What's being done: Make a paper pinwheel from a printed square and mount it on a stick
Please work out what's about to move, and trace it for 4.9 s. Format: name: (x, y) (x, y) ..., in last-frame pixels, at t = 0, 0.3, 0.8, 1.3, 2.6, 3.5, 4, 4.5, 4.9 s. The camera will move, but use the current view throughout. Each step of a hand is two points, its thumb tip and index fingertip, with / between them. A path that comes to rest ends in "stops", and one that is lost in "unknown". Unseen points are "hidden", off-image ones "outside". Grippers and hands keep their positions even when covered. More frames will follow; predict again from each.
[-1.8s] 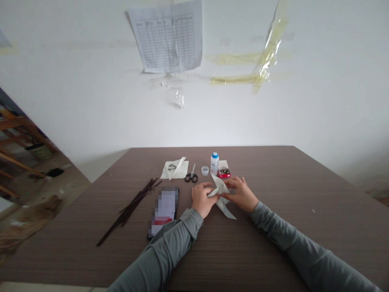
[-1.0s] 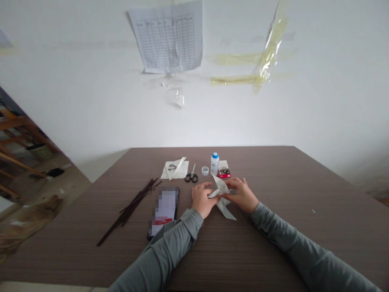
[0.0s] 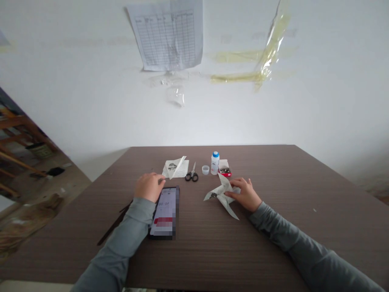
folded paper pinwheel: (223, 194) (223, 194) (223, 194) (223, 194) hidden (227, 190) (228, 192) (229, 195) (231, 198)
left hand: (162, 181)/(166, 181) (149, 187)/(150, 188) (148, 188)/(150, 191) (151, 186)/(153, 191) (205, 198)/(205, 201) (199, 201)/(203, 199) (201, 200)/(204, 201) (204, 201)/(209, 201) (206, 202)/(211, 202)

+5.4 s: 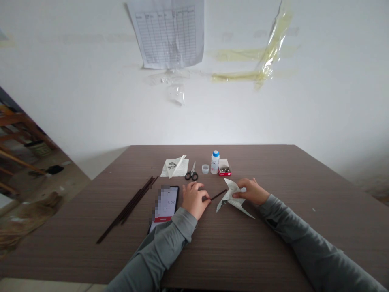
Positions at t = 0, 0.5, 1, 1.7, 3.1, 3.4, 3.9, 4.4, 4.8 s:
folded paper pinwheel: (233, 196) (233, 183) (229, 190) (229, 193) (231, 189) (231, 189) (231, 189) (234, 186) (235, 184)
thin dark brown stick: (215, 197) (213, 191) (211, 185) (219, 187) stops
left hand: (206, 201)/(210, 204) (203, 196)/(208, 199) (199, 190)/(207, 190) (204, 191)/(213, 190) (206, 192)/(213, 193) (206, 192)/(213, 193) (205, 191)/(213, 193) (205, 190)/(213, 190) (203, 190)/(211, 190)
right hand: (230, 195)/(233, 195) (234, 180)/(234, 181) (237, 191)/(229, 193) (241, 189)/(231, 191) (238, 183)/(233, 182) (238, 183)/(234, 183) (238, 183)/(233, 184) (235, 180)/(234, 183) (230, 182)/(234, 181)

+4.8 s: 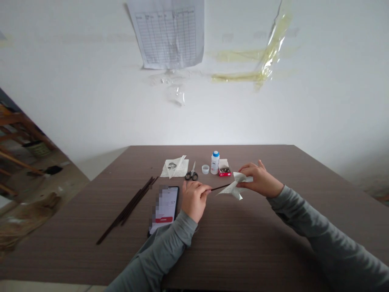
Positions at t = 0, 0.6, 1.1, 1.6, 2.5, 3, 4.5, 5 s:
folded paper pinwheel: (236, 184) (234, 189) (235, 188) (235, 188) (237, 187) (233, 196) stops
thin dark brown stick: (219, 187) (219, 184) (222, 186) (222, 185) (219, 190) (216, 198) stops
left hand: (204, 190)/(212, 190) (202, 188)/(211, 188) (204, 189)/(213, 189) (203, 188)/(214, 189) (205, 191)/(213, 191) (206, 199)/(214, 200) (209, 200)/(212, 201) (209, 201)/(213, 201)
right hand: (231, 181)/(235, 181) (240, 182)/(233, 181) (241, 182)/(234, 181) (240, 182)/(234, 181) (234, 185)/(237, 185) (233, 195)/(235, 195) stops

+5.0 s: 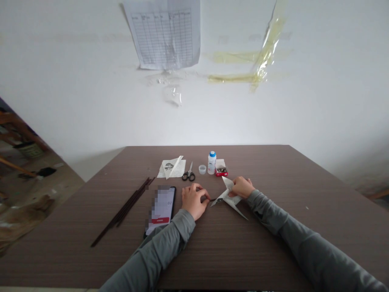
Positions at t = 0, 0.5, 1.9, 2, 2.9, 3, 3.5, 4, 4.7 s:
folded paper pinwheel: (229, 195) (229, 195) (226, 191) (226, 190) (231, 179) (232, 177) (228, 169) (234, 168) (230, 162)
thin dark brown stick: (213, 200) (213, 200) (214, 213) (215, 213) (218, 194) (219, 193) (219, 184) (227, 187) (227, 186)
left hand: (204, 201)/(209, 201) (205, 201)/(209, 200) (215, 216)/(211, 188) (216, 216)/(210, 188) (208, 204)/(209, 207) (208, 203)/(209, 207) (209, 198)/(209, 203) (219, 201)/(219, 205) (221, 206)/(224, 208)
right hand: (230, 195)/(230, 194) (229, 196)/(228, 194) (223, 191)/(225, 187) (224, 191)/(224, 187) (230, 178)/(230, 178) (230, 178)/(230, 178) (233, 182)/(232, 184) (224, 186)/(225, 191) (225, 187)/(226, 190)

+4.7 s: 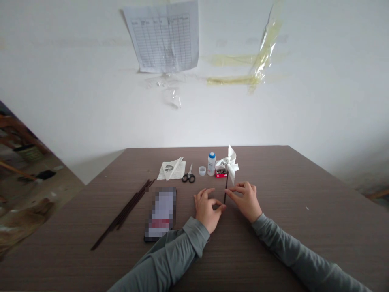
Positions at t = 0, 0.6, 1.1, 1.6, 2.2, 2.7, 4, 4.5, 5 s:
folded paper pinwheel: (230, 164) (234, 161) (246, 166) (246, 168) (253, 167) hidden (275, 166) stops
thin dark brown stick: (226, 187) (234, 185) (251, 184) (252, 186) (264, 184) hidden (291, 185) stops
left hand: (221, 208)/(224, 210) (220, 210)/(222, 207) (217, 214)/(220, 205) (218, 214)/(221, 206) (218, 216)/(220, 206) (218, 216)/(220, 206) (218, 216)/(220, 204) (172, 172)/(171, 167) (168, 171)/(171, 169)
right hand: (224, 189)/(226, 191) (232, 185)/(235, 190) (247, 185)/(253, 190) (251, 186)/(251, 185) (264, 183)/(261, 181) unknown

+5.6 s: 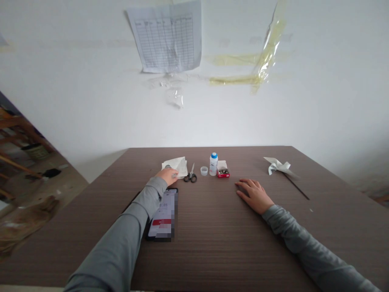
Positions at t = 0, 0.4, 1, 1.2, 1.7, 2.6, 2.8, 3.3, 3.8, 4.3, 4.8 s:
paper square with printed portrait: (172, 168) (172, 168) (173, 168) (175, 167) (190, 180) (209, 194) (213, 197) (216, 198) stops
left hand: (175, 178)/(178, 177) (178, 177)/(179, 177) (172, 168)/(176, 168) (172, 168)/(177, 167) (184, 182)/(190, 180) (210, 210)/(213, 204) (211, 207)/(216, 206) (211, 207)/(217, 196) (208, 207)/(209, 193) (205, 206)/(204, 190) (211, 204)/(218, 193)
right hand: (238, 190)/(233, 184) (238, 191)/(233, 185) (238, 190)/(233, 185) (238, 190)/(233, 184) (239, 191)/(234, 184) (239, 188)/(234, 185) (234, 190)/(226, 186) (223, 204)/(211, 195) (226, 203)/(222, 188) (231, 197)/(229, 186) (224, 204)/(211, 193)

